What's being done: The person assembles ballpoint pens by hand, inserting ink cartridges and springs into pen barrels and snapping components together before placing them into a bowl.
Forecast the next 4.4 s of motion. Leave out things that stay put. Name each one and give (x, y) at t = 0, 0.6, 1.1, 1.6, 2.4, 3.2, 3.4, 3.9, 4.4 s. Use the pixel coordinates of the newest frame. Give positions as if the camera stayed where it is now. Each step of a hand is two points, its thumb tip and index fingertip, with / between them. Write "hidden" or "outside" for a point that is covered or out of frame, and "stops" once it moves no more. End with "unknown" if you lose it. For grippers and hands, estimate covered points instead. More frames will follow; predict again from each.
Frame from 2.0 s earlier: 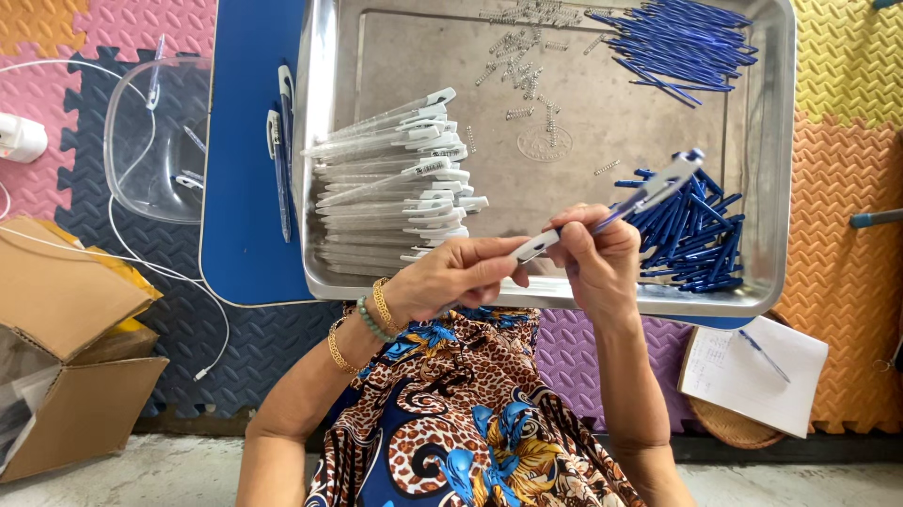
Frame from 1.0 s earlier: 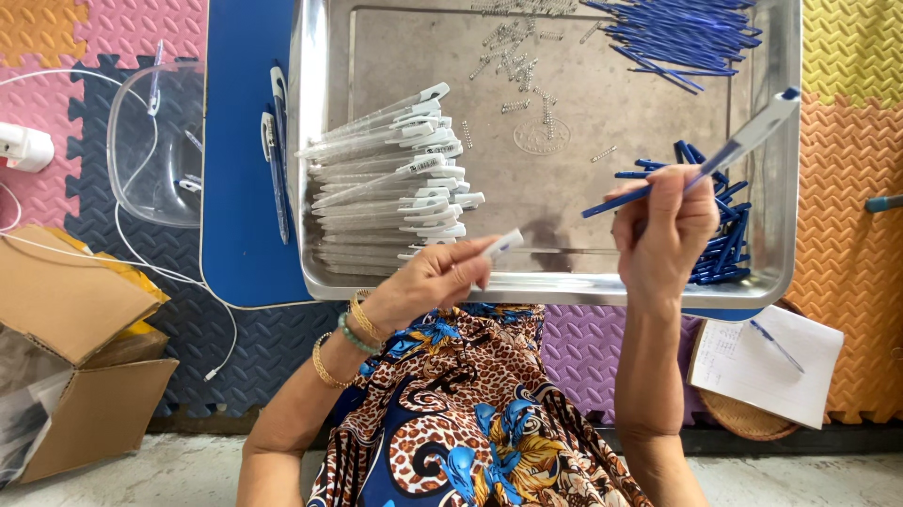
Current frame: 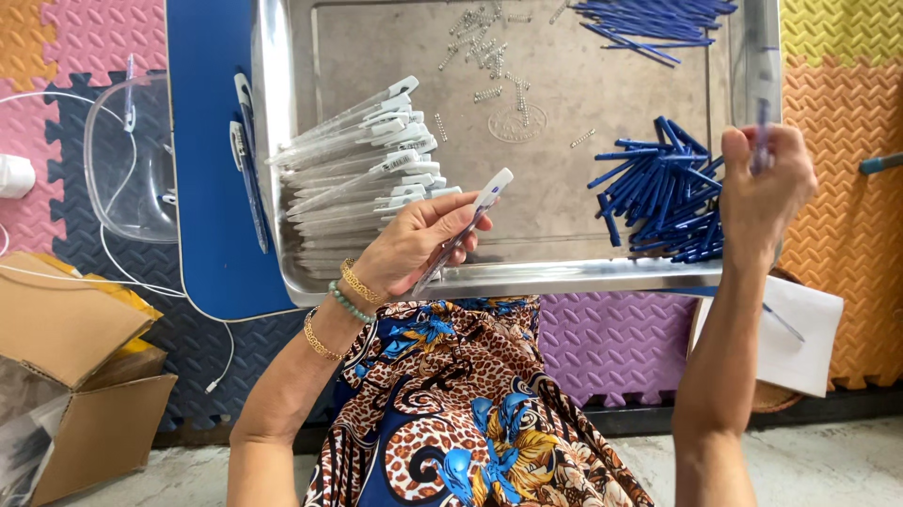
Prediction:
blue pen with white clip: (763, 127) (592, 135) (601, 96) (550, 64) (676, 15) (577, 57) (684, 12) (578, 75) (551, 71)
clear pen barrel with white clip: (461, 234) (442, 108) (443, 40) (439, 53) (405, 105) (333, 120) stops
thin blue ink refill: hidden hidden (521, 74) (536, 77) hidden (555, 76) hidden hidden hidden
left hand: (470, 215)/(492, 208) (461, 91)/(461, 108) (469, 41)/(479, 40) (458, 48)/(451, 60) (421, 114)/(436, 87) (522, 94)/(514, 99) (499, 51)/(483, 70) (250, 19)/(231, 38) (251, 138)/(245, 121)
right hand: (737, 132)/(746, 138) (595, 148)/(590, 134) (611, 110)/(601, 98) (532, 95)/(543, 49) (661, 20)/(671, 10) (567, 70)/(580, 63) (662, 25)/(673, 13) (562, 102)/(580, 76) (528, 91)/(548, 102)

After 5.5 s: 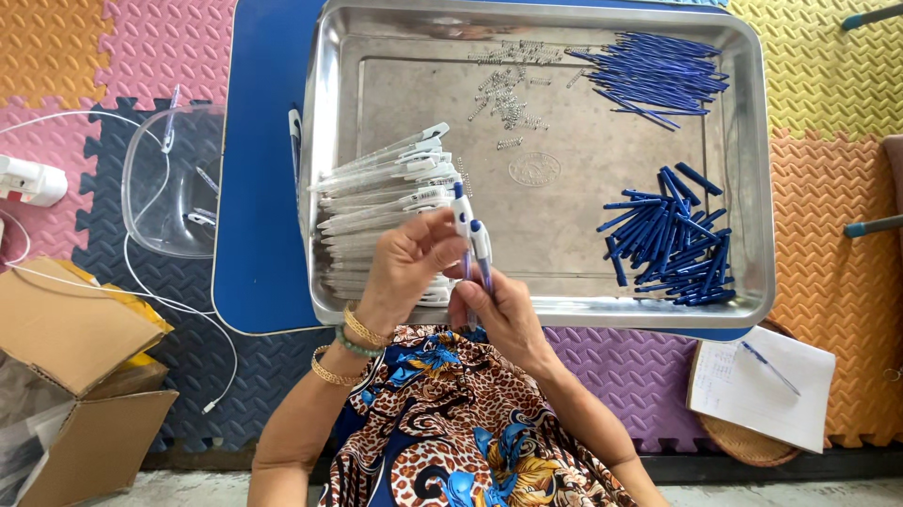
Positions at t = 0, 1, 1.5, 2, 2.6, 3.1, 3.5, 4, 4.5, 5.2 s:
blue pen with white clip: (485, 275) (647, 293) (651, 286) (627, 242) (549, 318) (618, 166) (680, 121) (734, 146) (803, 161) (657, 203)
clear pen with white clip: (464, 251) (483, 251) (487, 243) (503, 246) (504, 241) (509, 252) (497, 253) (514, 276) (513, 284) (510, 275)
blue pen plunger tube: (459, 190) (508, 189) (515, 177) (543, 183) (528, 177) (558, 196) (603, 159) (641, 188) (717, 191) hidden
thin blue ink refill: hidden hidden hidden hidden hidden hidden (563, 194) (587, 223) (574, 233) (570, 220)
left hand: (471, 244)/(465, 212) (479, 239)/(494, 218) (481, 236)/(501, 215) (495, 234)/(519, 220) (501, 240)/(512, 212) (515, 233)/(536, 212) (509, 243)/(527, 222) (553, 247)/(564, 251) (564, 244)/(584, 237) (557, 231)/(572, 220)
right hand: (461, 287)/(445, 280) (635, 290)/(597, 272) (594, 272)/(595, 269) (553, 231)/(565, 229) (508, 256)/(509, 257) (568, 185)/(551, 185) (641, 128)/(628, 143) (682, 157)/(675, 171) (749, 168)/(743, 183) (620, 210)/(611, 202)

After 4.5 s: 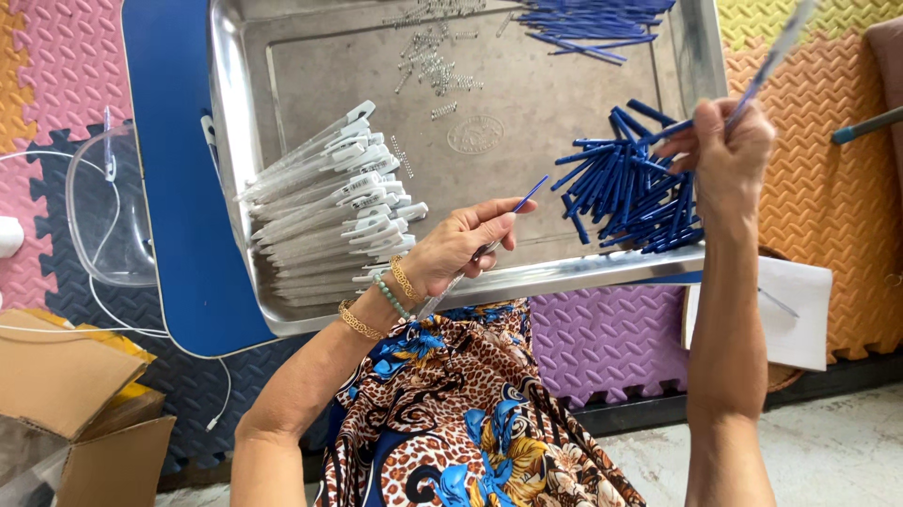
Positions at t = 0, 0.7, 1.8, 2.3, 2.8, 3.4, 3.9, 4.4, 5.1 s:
blue pen with white clip: (755, 85) (603, 158) (605, 27) (408, 117) (410, 124) (522, 93) (528, 197) (532, 201) (579, 190)
clear pen with white clip: (463, 270) (461, 260) (390, 40) (303, 152) (310, 128) stops
thin blue ink refill: (519, 206) (515, 192) (610, 81) (631, 102) stops
clear pen with white clip: (214, 148) (214, 148) (214, 148) (214, 148) (214, 148) (198, 162) (418, 215) (432, 224) (437, 226)
blue pen plunger tube: hidden hidden hidden hidden hidden (166, 87) (422, 133) (438, 144) (454, 149)
left hand: (511, 220)/(534, 207) (504, 206)/(520, 190) (434, 33)/(441, 34) (337, 148)/(336, 135) (288, 97)/(302, 78) (197, 159)/(196, 144) (426, 227)/(436, 182) (433, 234)/(443, 191) (443, 228)/(451, 195)
right hand: (699, 101)/(695, 119) (566, 172)/(556, 164) (589, 45)/(591, 44) (409, 150)/(414, 133) (409, 147)/(413, 149) (511, 96)/(485, 134) (450, 198)/(468, 192) (465, 199)/(482, 194) (514, 164)/(489, 176)

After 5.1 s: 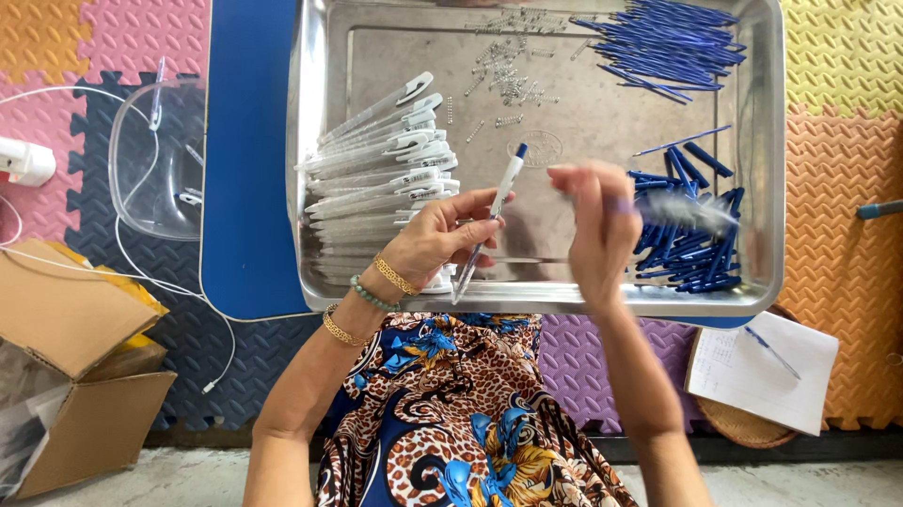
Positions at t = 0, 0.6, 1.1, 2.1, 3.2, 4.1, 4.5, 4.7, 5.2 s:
blue pen with white clip: (649, 208) (691, 93) (745, 164) (678, 53) (734, 84) (667, 93) (675, 82) (680, 91) (632, 68)
clear pen with white clip: (490, 223) (498, 253) (504, 245) (450, 73) (281, 117) (367, 97) stops
blue pen plunger tube: (521, 151) (612, 146) (713, 156) hidden hidden hidden hidden hidden hidden
thin blue ink refill: hidden (566, 181) (576, 170) (605, 94) hidden hidden hidden hidden hidden
bunch of blue pens with white clips: (192, 184) (192, 184) (192, 184) (192, 184) (192, 184) (192, 184) (192, 184) (192, 184) (221, 163)
left hand: (497, 225)/(506, 195) (510, 256)/(528, 227) (519, 247)/(539, 223) (467, 69)/(467, 81) (283, 139)/(287, 107) (327, 136)/(329, 81) (131, 130)/(125, 119) (183, 173)/(191, 190) (281, 184)/(251, 149)
right hand: (589, 173)/(559, 181) (651, 109)/(640, 139) (710, 164)/(721, 159) (646, 60)/(634, 76) (702, 80)/(699, 82) (636, 110)/(629, 111) (641, 100)/(640, 102) (651, 85)/(653, 91) (611, 67)/(608, 77)

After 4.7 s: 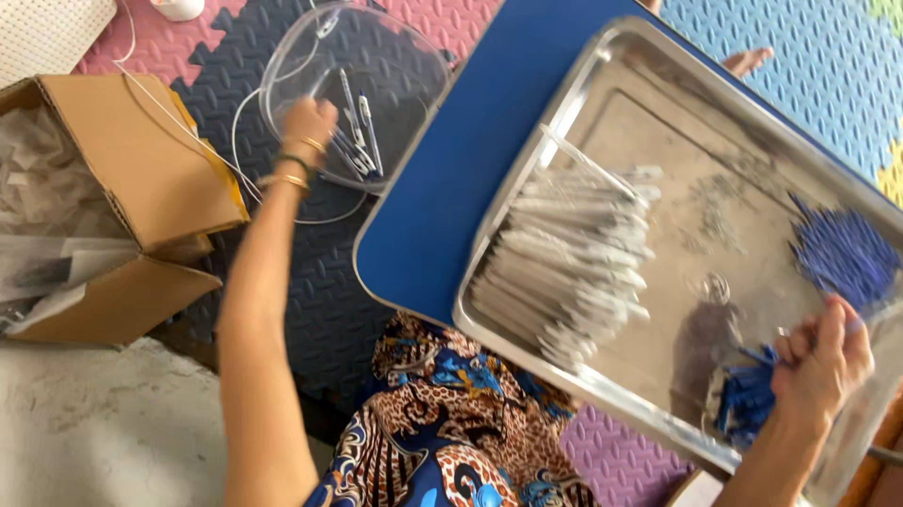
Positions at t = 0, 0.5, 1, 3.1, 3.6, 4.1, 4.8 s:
blue pen with white clip: (861, 321) (818, 270) (799, 248) (774, 343) (818, 277) (788, 400) (785, 433)
bunch of blue pens with white clips: (356, 134) (369, 111) outside (484, 149) stops
blue pen with white clip: (330, 18) (330, 18) (330, 18) outside (500, 57) (659, 320) (653, 352)
left hand: (327, 99)/(320, 115) (393, 151)/(387, 105) (313, 18)/outside (344, 7)/outside (497, 80)/(517, 8) (663, 352)/(619, 346) (646, 355)/(668, 330)
right hand: (836, 300)/(830, 303) (795, 256)/(788, 263) (778, 234)/(771, 236) (798, 299)/(788, 317) (788, 265)/(782, 260) (773, 387)/(715, 385) (736, 392)/(744, 391)

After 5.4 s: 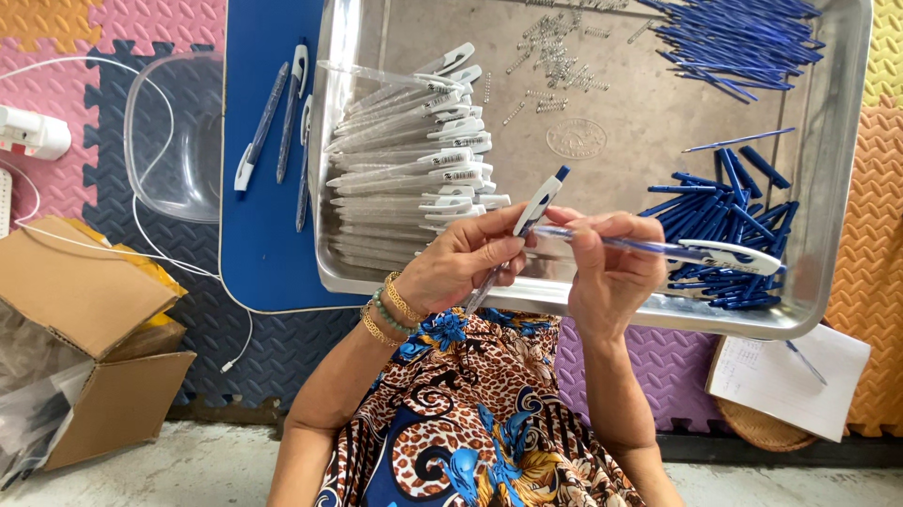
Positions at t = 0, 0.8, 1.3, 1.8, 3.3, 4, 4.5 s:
blue pen with white clip: (656, 248) (620, 292) (603, 311) (646, 185) (623, 195) (630, 180) (633, 186)
blue pen with white clip: (516, 239) (515, 241) (517, 240) (522, 258) (515, 237) (527, 208) (534, 212)
left hand: (518, 242)/(538, 204) (522, 245)/(531, 208) (525, 247)/(530, 209) (527, 260)/(542, 232) (530, 236)/(545, 213) (235, 214)/(254, 232) (259, 220)/(258, 215)
right hand: (581, 227)/(601, 229) (543, 244)/(548, 257) (537, 248)/(542, 261) (584, 209)/(568, 204) (570, 211)/(556, 201) (596, 189)/(578, 188) (600, 192)/(583, 191)

